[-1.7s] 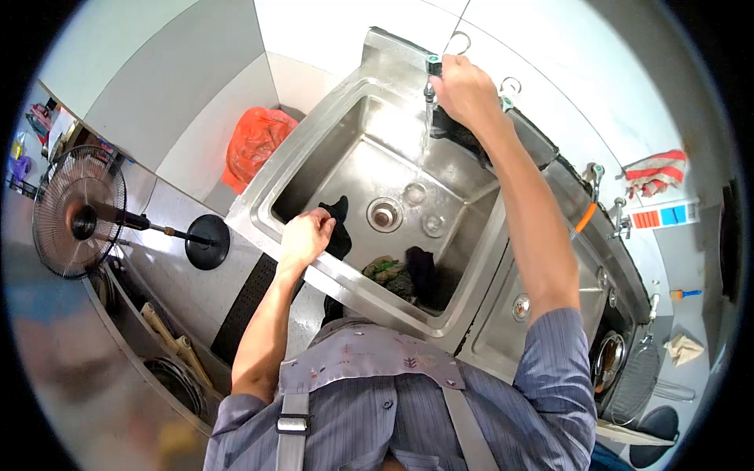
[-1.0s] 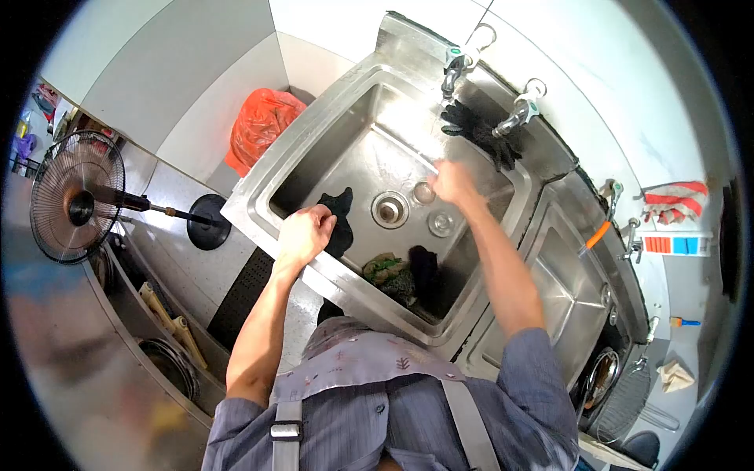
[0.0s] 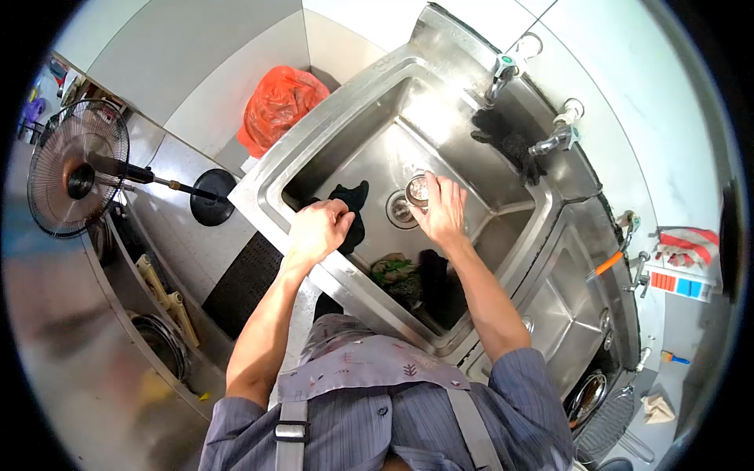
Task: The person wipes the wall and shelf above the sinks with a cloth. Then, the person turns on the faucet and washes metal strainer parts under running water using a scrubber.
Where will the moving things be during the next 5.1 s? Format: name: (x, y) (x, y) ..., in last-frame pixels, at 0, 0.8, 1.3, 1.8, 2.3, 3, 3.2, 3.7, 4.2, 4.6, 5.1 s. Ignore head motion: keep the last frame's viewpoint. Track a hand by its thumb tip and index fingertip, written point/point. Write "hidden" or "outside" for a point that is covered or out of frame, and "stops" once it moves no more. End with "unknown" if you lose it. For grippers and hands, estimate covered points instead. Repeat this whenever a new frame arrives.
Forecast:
metal drain strainer basket: (419, 191) (405, 210) (405, 210) (405, 210) (405, 210) (405, 210) (406, 209) (411, 207) (461, 194) (456, 185) (468, 192)
steel wool scrubber: (405, 291) (405, 291) (405, 291) (405, 291) (405, 291) (426, 276) (425, 290) (448, 275) (481, 190) (478, 182) (493, 189)
left hand: (350, 217)/(345, 213) (350, 218)/(344, 214) (350, 219)/(343, 217) (351, 220)/(343, 217) (350, 218)/(342, 216) (397, 241)/(397, 223) (403, 244)/(401, 227) (422, 219)/(414, 221) (458, 182)/(465, 188) (457, 174)/(462, 181) (467, 184)/(469, 193)
right hand: (414, 208)/(428, 173) (443, 223)/(444, 207) (567, 123)/(574, 128) (574, 144)/(568, 137) (427, 226)/(425, 230) (426, 283)/(434, 265) (423, 299)/(432, 281) (441, 282)/(454, 266) (479, 187)/(484, 180) (472, 177)/(481, 171) (488, 178)/(486, 178)

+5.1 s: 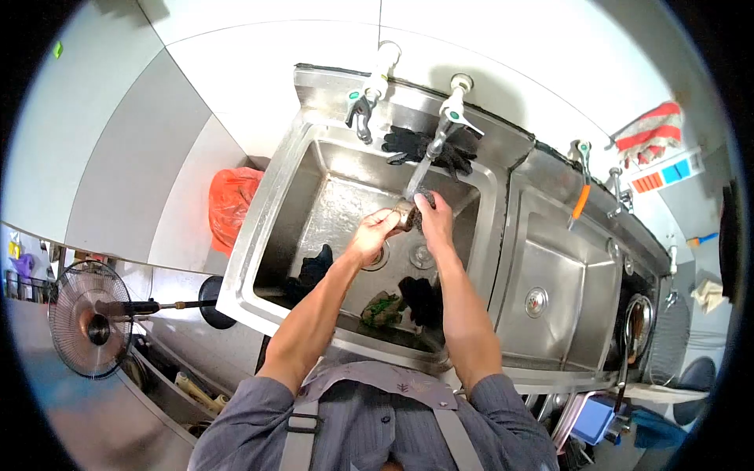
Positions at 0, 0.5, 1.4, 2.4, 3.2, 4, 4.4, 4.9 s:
metal drain strainer basket: (404, 217) (395, 216) (400, 202) (393, 212) (395, 209) (392, 214) (395, 222) (386, 207)
steel wool scrubber: (423, 204) (405, 216) hidden (400, 207) (403, 195) hidden hidden (412, 210)
left hand: (396, 213)/(404, 218) (388, 198)/(400, 200) (393, 185)/(405, 193) (386, 184)/(406, 191) (383, 184)/(403, 184) (383, 193)/(398, 204) (382, 189)/(400, 204) (376, 190)/(390, 190)
right hand: (414, 195)/(416, 194) (392, 215)/(400, 209) (400, 195)/(407, 191) (403, 191)/(407, 188) (404, 189)/(405, 188) (392, 215)/(395, 215) (401, 199)/(402, 198) (430, 199)/(419, 194)

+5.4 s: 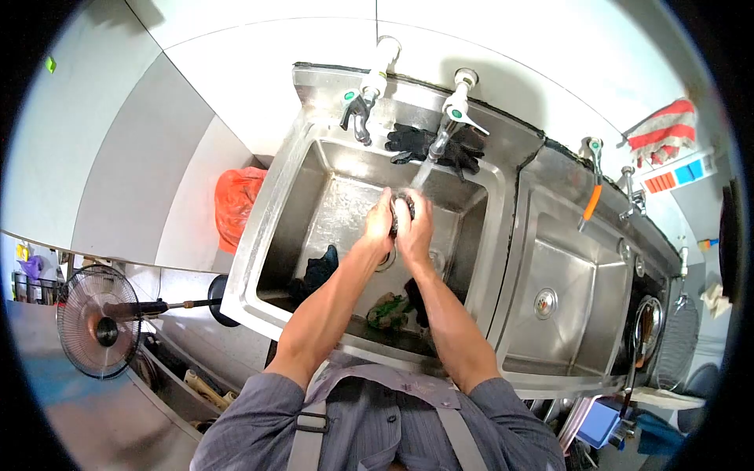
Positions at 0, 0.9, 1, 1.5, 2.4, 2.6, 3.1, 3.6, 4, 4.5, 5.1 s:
metal drain strainer basket: (395, 213) (400, 209) (400, 215) (398, 219) (398, 214) (394, 222) (397, 211) (406, 213) (393, 210) (398, 217) (407, 226)
steel wool scrubber: (408, 207) (414, 211) (413, 210) (408, 207) (416, 204) (403, 212) (413, 210) (414, 209) (441, 215) (400, 211) (412, 219)
left hand: (385, 189)/(397, 195) (386, 190)/(403, 193) (386, 189)/(399, 190) (386, 188)/(399, 203) (394, 182)/(397, 190) (382, 192)/(397, 199) (384, 188)/(397, 190) (400, 193)/(406, 194) (377, 192)/(395, 196) (390, 194)/(404, 199) (409, 197)/(415, 214)
right hand: (400, 202)/(408, 191) (419, 194)/(417, 187) (417, 199)/(420, 188) (411, 198)/(414, 190) (408, 191)/(409, 189) (398, 213)/(406, 199) (416, 193)/(421, 186) (421, 185)/(423, 183) (451, 201)/(444, 200) (399, 228)/(405, 194) (412, 236)/(402, 224)

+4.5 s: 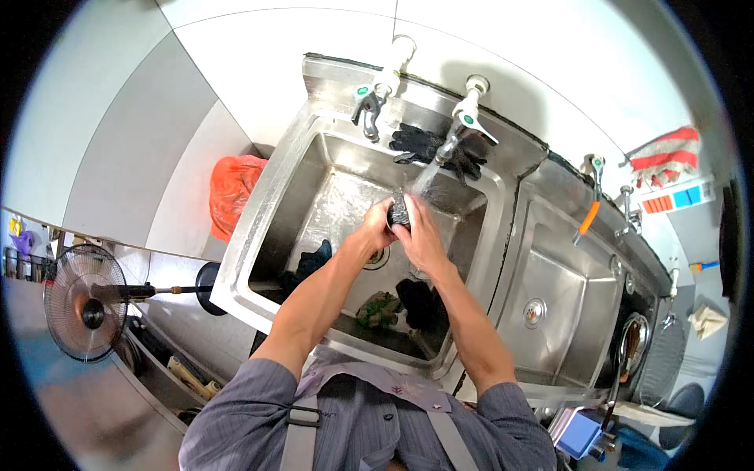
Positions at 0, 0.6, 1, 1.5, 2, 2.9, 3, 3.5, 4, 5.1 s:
metal drain strainer basket: (396, 217) (405, 227) (399, 217) (398, 212) (402, 217) (396, 223) (403, 220) (402, 221) (398, 219) (388, 194)
steel wool scrubber: (401, 211) (411, 220) (404, 211) (405, 213) (406, 215) (398, 226) (400, 225) (406, 219) (402, 216) (419, 245)
left hand: (390, 193)/(404, 199) (409, 198)/(413, 215) (399, 189)/(406, 205) (401, 188)/(404, 202) (409, 194)/(413, 208) (407, 204)/(408, 215) (409, 199)/(410, 213) (414, 198)/(420, 206) (407, 193)/(412, 205) (370, 173)/(390, 175)
right hand: (397, 228)/(407, 195) (410, 237)/(401, 224) (406, 219)/(407, 208) (400, 218)/(399, 208) (404, 217)/(405, 211) (401, 228)/(401, 221) (399, 215)/(403, 214) (408, 228)/(405, 213) (404, 227)/(403, 216) (423, 247)/(423, 244)

